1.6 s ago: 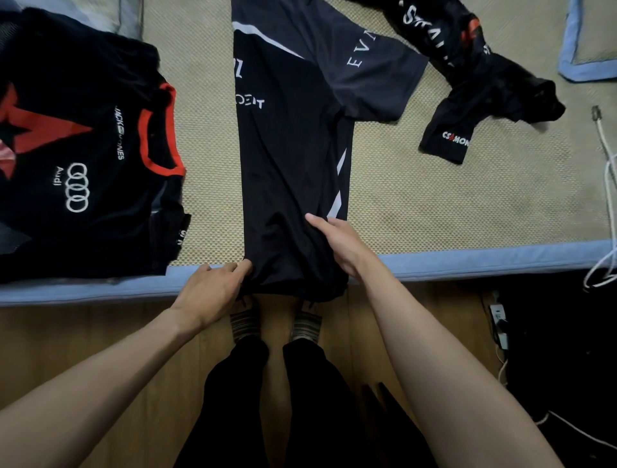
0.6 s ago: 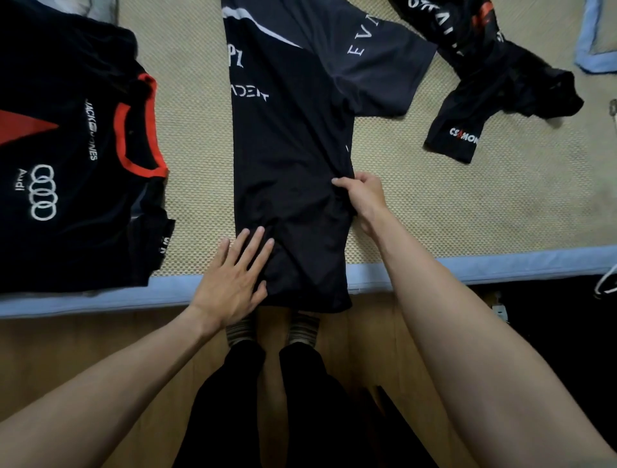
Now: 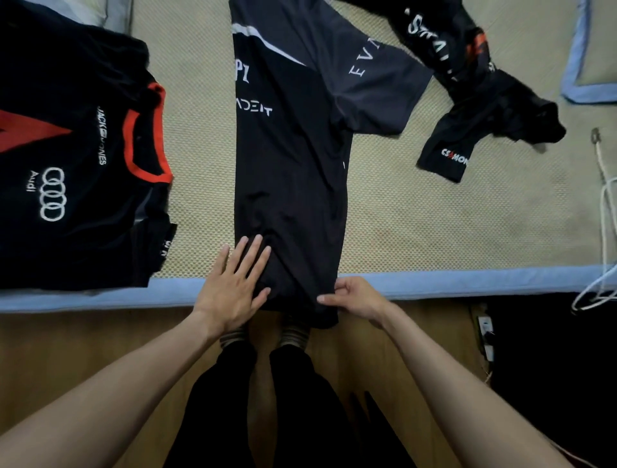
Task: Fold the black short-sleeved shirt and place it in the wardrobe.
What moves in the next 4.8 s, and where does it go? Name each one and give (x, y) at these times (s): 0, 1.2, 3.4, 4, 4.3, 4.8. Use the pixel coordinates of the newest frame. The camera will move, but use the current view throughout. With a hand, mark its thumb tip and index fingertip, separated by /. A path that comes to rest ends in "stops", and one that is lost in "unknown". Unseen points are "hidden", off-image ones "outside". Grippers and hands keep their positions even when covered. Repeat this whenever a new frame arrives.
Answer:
black and gray jersey with white stripe: (294, 154) (302, 132) (290, 163) (291, 145) (291, 128) (292, 164)
left hand: (267, 287)/(262, 247) (345, 73)/(345, 46) (216, 234)/(234, 230) (273, 75)/(271, 63) (264, 110)/(268, 94) (276, 128)/(274, 111)
right hand: (320, 299)/(321, 301) (388, 79)/(377, 95) (344, 190)/(333, 182) (313, 78)/(312, 69) (334, 123)/(332, 106) (289, 119)/(290, 104)

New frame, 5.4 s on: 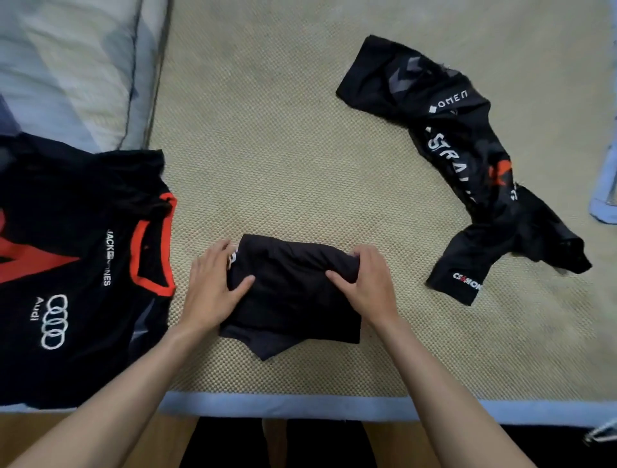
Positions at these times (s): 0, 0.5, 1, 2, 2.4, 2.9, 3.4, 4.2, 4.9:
black and gray jersey with white stripe: (292, 291) (386, 340) (441, 367) outside hidden hidden hidden hidden hidden
left hand: (252, 276)/(237, 248) (348, 315)/(340, 293) (396, 346)/(395, 329) (479, 429)/(476, 406) unknown
right hand: (329, 272)/(348, 260) (434, 335)/(432, 319) (478, 335)/(492, 320) outside unknown

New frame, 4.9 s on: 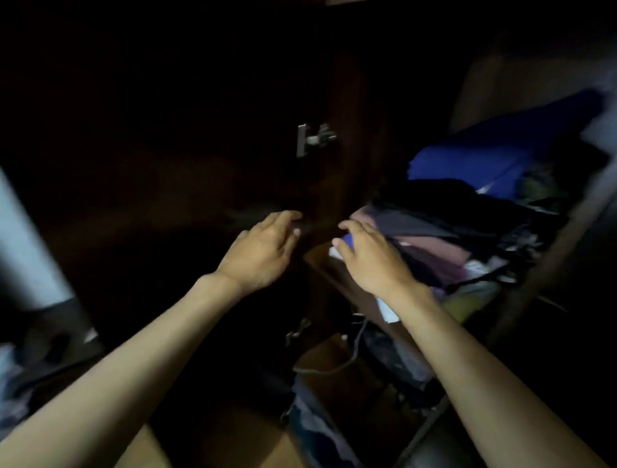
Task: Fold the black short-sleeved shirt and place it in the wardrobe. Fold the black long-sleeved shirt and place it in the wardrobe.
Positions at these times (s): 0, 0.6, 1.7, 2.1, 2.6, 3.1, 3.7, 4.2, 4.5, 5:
right hand: (336, 239)/(340, 225) outside outside outside unknown

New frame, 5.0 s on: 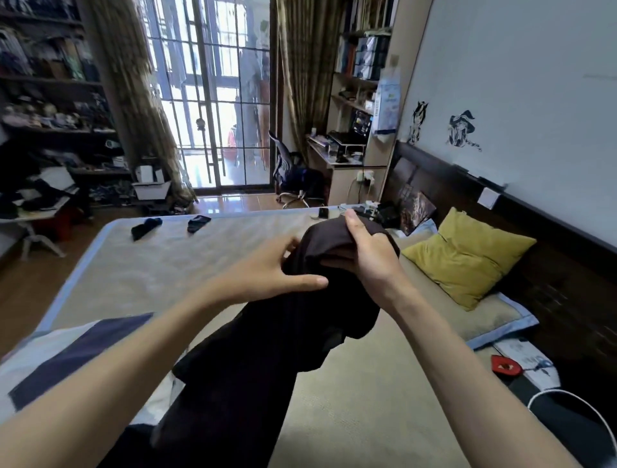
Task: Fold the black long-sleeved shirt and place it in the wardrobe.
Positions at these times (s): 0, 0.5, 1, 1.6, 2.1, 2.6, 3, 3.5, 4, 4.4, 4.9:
black Astralis jersey with Omen logo: (284, 333) (305, 286) (330, 306) (382, 344) (290, 352) (291, 343) (313, 376) (282, 369) (289, 333) (312, 318) (315, 314)
left hand: (325, 278)/(321, 255) (266, 230)/(276, 213) (286, 256)/(309, 256) (318, 283)/(329, 284) (337, 280)/(335, 282) (293, 289)/(290, 274) (259, 302)/(257, 291) (297, 266)/(318, 234) (242, 238)/(236, 237) (232, 216)/(233, 229) (236, 223)/(230, 242)
right hand: (342, 212)/(321, 242) (351, 205)/(350, 241) (379, 201)/(359, 213) (422, 211)/(418, 215) (350, 304)/(349, 269) (310, 301)/(315, 297) (316, 302)/(311, 293) (312, 283)/(338, 267) (347, 244)/(349, 233) (387, 227)/(373, 228) (404, 231)/(409, 247)

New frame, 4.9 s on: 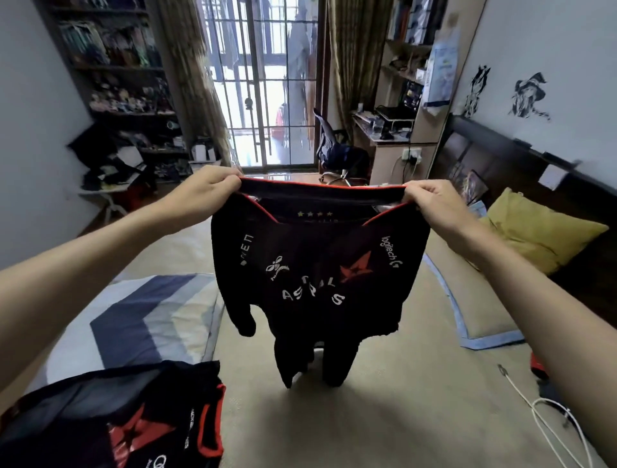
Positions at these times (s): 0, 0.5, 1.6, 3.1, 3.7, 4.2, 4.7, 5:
black Astralis jersey with Omen logo: (316, 275) outside (313, 401) (305, 369) (303, 387) (308, 379) (308, 389) (310, 393)
left hand: (238, 181)/(230, 197) (117, 331)/(153, 312) (279, 337)/(280, 338) (279, 308)/(272, 298) (359, 362)/(355, 344) (363, 380)/(359, 360) (258, 456)/(238, 444) outside
right hand: (405, 196)/(410, 213) (448, 349)/(426, 346) (349, 341)/(351, 344) (358, 343)/(365, 347) (408, 347)/(412, 351) (384, 362)/(386, 360) outside/(367, 456) outside

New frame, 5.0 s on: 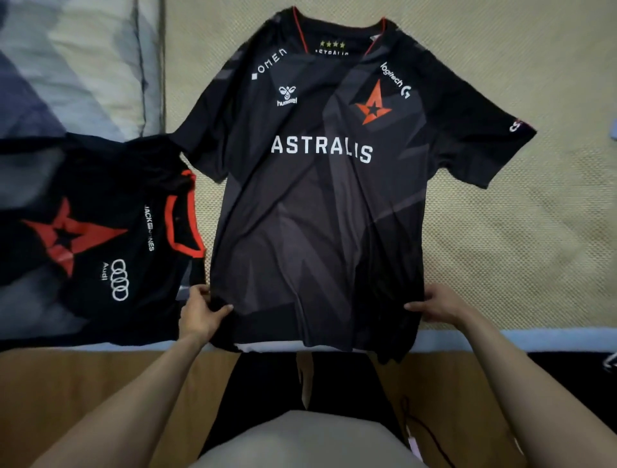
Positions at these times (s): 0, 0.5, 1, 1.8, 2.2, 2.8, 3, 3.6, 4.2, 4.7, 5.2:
black Astralis jersey with Omen logo: (323, 193) (319, 188) (323, 196) (324, 198) (321, 196) (321, 203) (322, 224) (314, 178) (317, 169) (328, 180) (368, 175)
left hand: (232, 308)/(211, 294) (258, 342)/(260, 309) (244, 348)/(253, 341) (226, 324)/(211, 323) (208, 330)/(202, 333) (221, 277)/(213, 284) (212, 173)/(200, 185) (141, 86)/(144, 96) (176, 76)/(184, 48) (251, 42)/(274, 39) (352, 73)/(360, 32)
right hand: (407, 310)/(408, 308) (351, 352)/(359, 324) (378, 360)/(378, 354) (393, 331)/(426, 328) (410, 345)/(429, 346) (408, 290)/(427, 282) (347, 224)/(353, 216) (156, 142)/(169, 96) (205, 93)/(200, 89) (309, 72)/(305, 65) (474, 123)/(463, 128)

